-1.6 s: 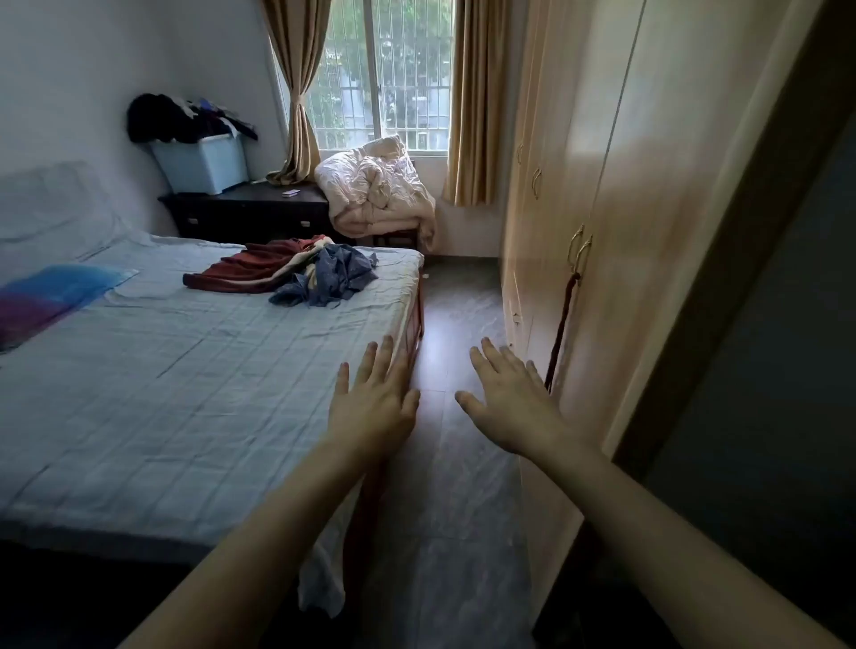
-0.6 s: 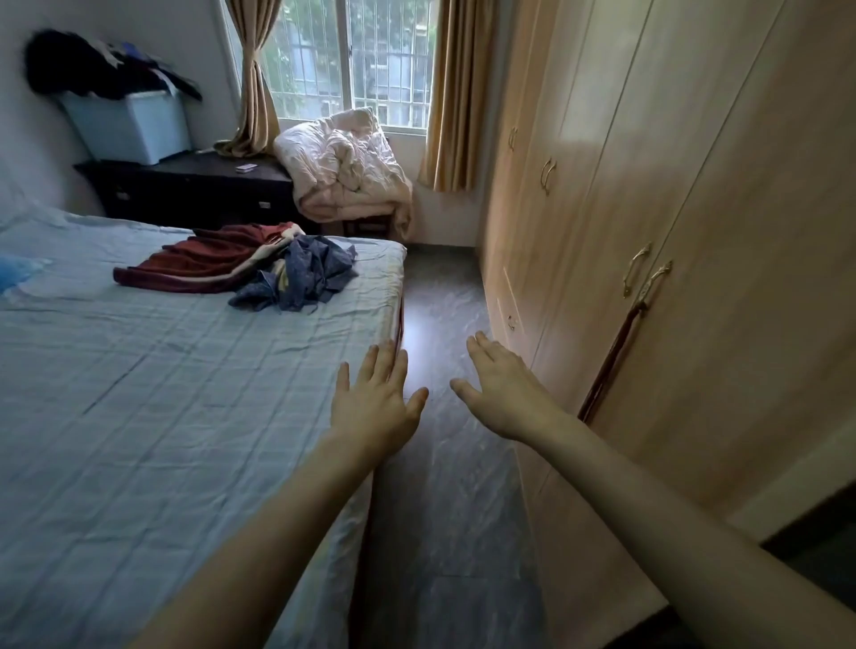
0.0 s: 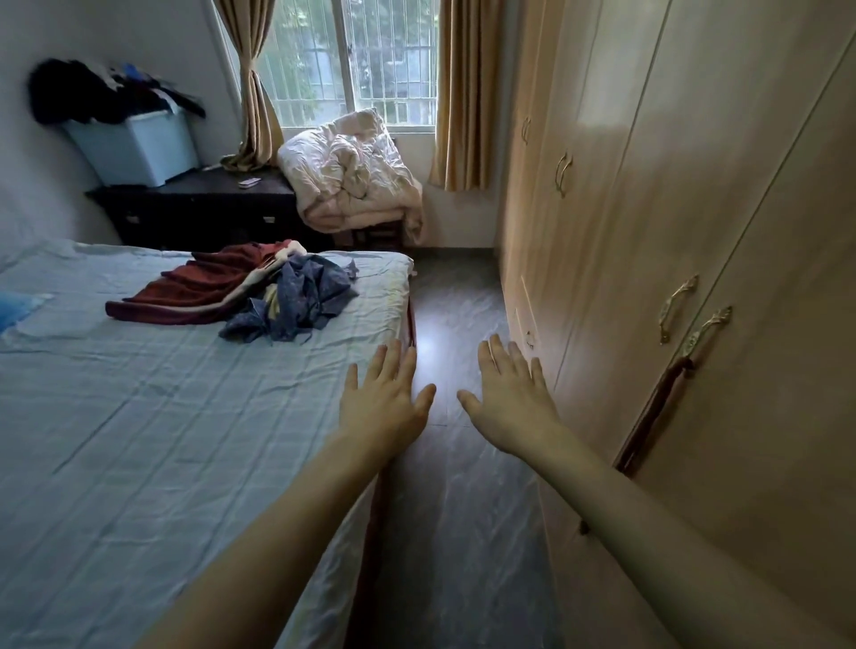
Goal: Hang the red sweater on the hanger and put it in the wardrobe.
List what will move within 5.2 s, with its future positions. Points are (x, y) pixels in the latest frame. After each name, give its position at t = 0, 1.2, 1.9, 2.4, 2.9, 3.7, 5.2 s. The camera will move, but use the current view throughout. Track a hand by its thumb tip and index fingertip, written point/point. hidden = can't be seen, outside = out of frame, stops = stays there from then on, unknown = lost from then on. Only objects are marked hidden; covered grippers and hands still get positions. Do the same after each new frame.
left hand: (430, 379)/(410, 338) (422, 241)/(405, 217) (446, 212)/(432, 195) (465, 197)/(449, 184) (455, 177)/(442, 169) (449, 153)/(439, 149) (441, 120)/(433, 114)
right hand: (459, 384)/(485, 334) (448, 243)/(463, 223) (462, 210)/(476, 195) (476, 198)/(487, 187) (462, 178)/(472, 170) (461, 155)/(470, 150) (447, 120)/(450, 115)

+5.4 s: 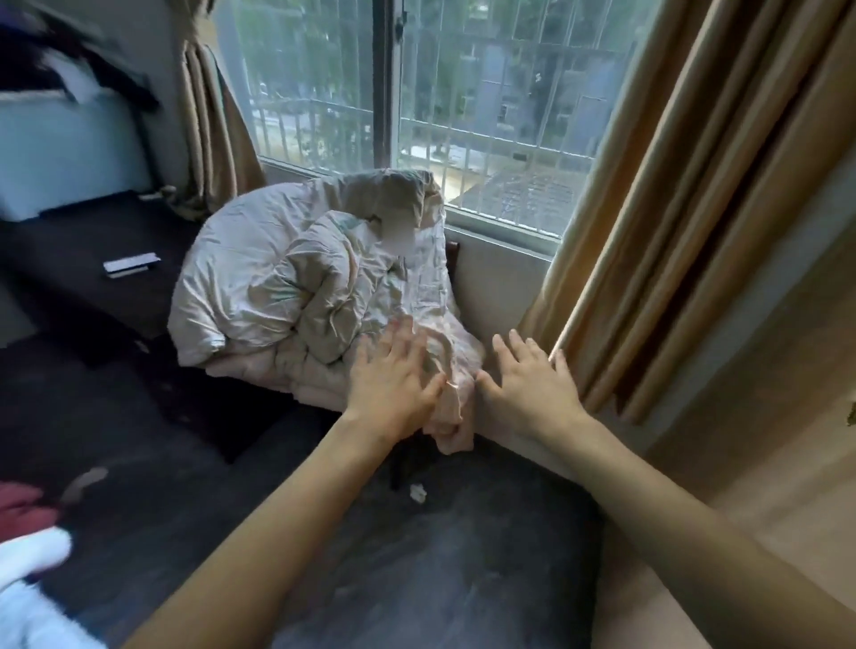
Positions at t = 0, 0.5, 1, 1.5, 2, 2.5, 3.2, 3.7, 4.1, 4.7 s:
left hand: (443, 365)/(422, 315) (205, 389)/(158, 359) (99, 386)/(29, 371) outside outside outside outside outside outside outside
right hand: (478, 365)/(497, 330) (242, 368)/(249, 333) (119, 357)/(107, 328) outside outside outside outside outside outside outside

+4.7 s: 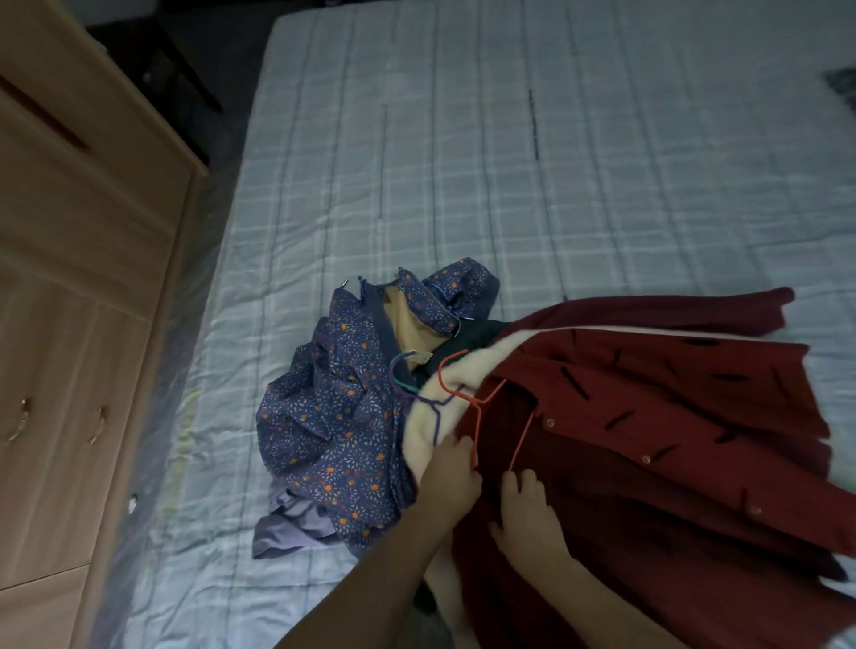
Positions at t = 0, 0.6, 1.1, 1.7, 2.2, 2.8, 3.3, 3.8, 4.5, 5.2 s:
red sweater with black dashes: (642, 482) (642, 482) (642, 482) (817, 637) (749, 223) (624, 103) (198, 254) outside hidden hidden
red-orange wire hanger: (479, 404) (469, 447) (677, 524) outside hidden hidden hidden hidden hidden hidden
left hand: (471, 470)/(472, 460) (464, 534)/(460, 528) (601, 555)/(624, 518) outside unknown
right hand: (482, 539)/(499, 490) (425, 595)/(480, 549) outside outside unknown

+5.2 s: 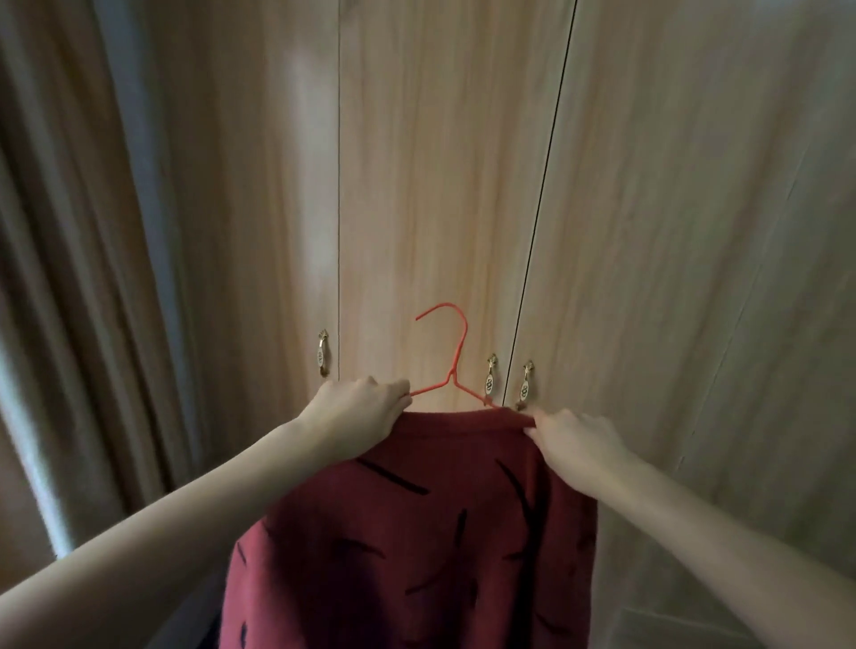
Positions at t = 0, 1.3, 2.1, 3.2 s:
red sweater with black dashes: (421, 535) (411, 433) (529, 552) (633, 560)
red-orange wire hanger: (452, 377) (447, 383) (584, 471) (681, 457)
wooden wardrobe door with handle on its left edge: (649, 281) (646, 323) (719, 343) outside
left hand: (411, 392)/(393, 397) (418, 385)/(414, 391) (550, 461)/(528, 462) (642, 447)/(610, 447)
right hand: (526, 419)/(530, 415) (529, 382)/(529, 392) (669, 510)/(669, 512) (737, 516)/(768, 513)

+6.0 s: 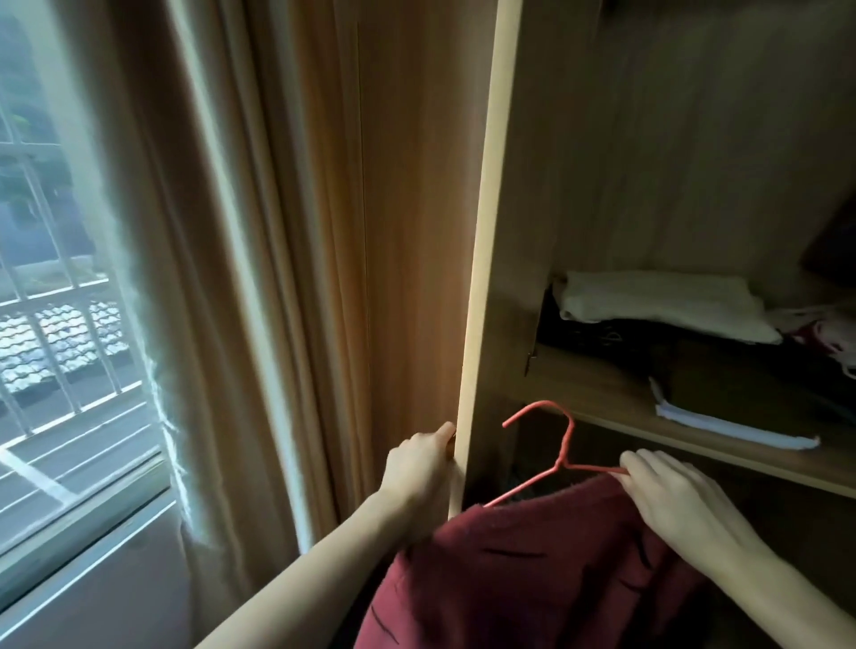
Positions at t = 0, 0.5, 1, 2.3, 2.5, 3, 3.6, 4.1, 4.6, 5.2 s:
red sweater with black dashes: hidden (590, 603) (805, 590) outside outside outside outside outside stops
red-orange wire hanger: hidden (644, 462) outside outside outside outside outside outside outside hidden
wooden wardrobe door with handle on its right edge: (487, 268) (500, 281) (500, 281) hidden hidden hidden hidden hidden hidden hidden
left hand: (447, 457)/(452, 440) (477, 511)/(474, 476) (700, 455)/(715, 445) outside outside outside outside outside outside outside

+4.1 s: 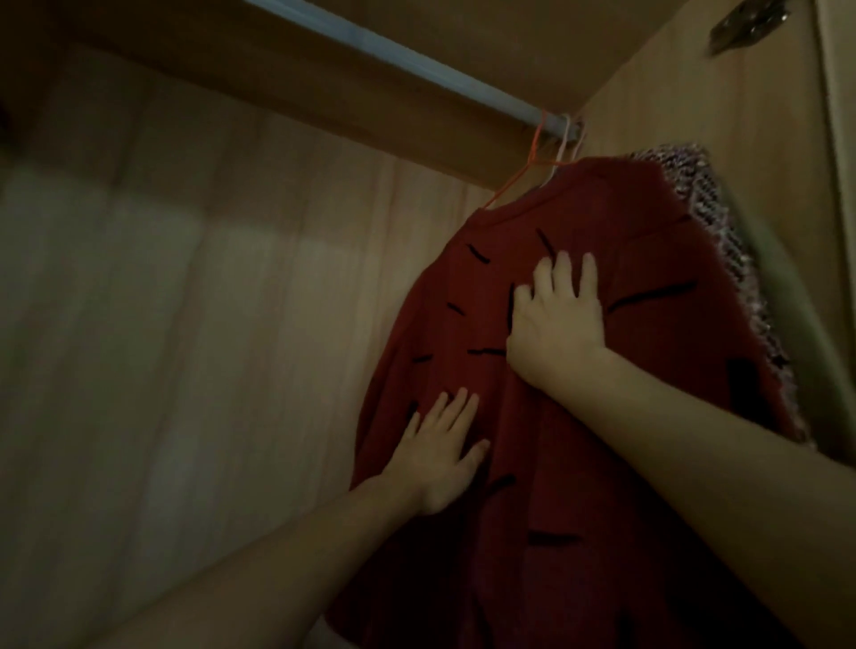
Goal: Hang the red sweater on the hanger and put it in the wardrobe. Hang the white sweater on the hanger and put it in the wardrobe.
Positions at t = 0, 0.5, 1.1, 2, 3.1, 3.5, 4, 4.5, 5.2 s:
left hand: (484, 440)/(473, 391) (425, 627)/(432, 545) unknown
right hand: (513, 324)/(529, 279) (476, 602)/(493, 513) unknown

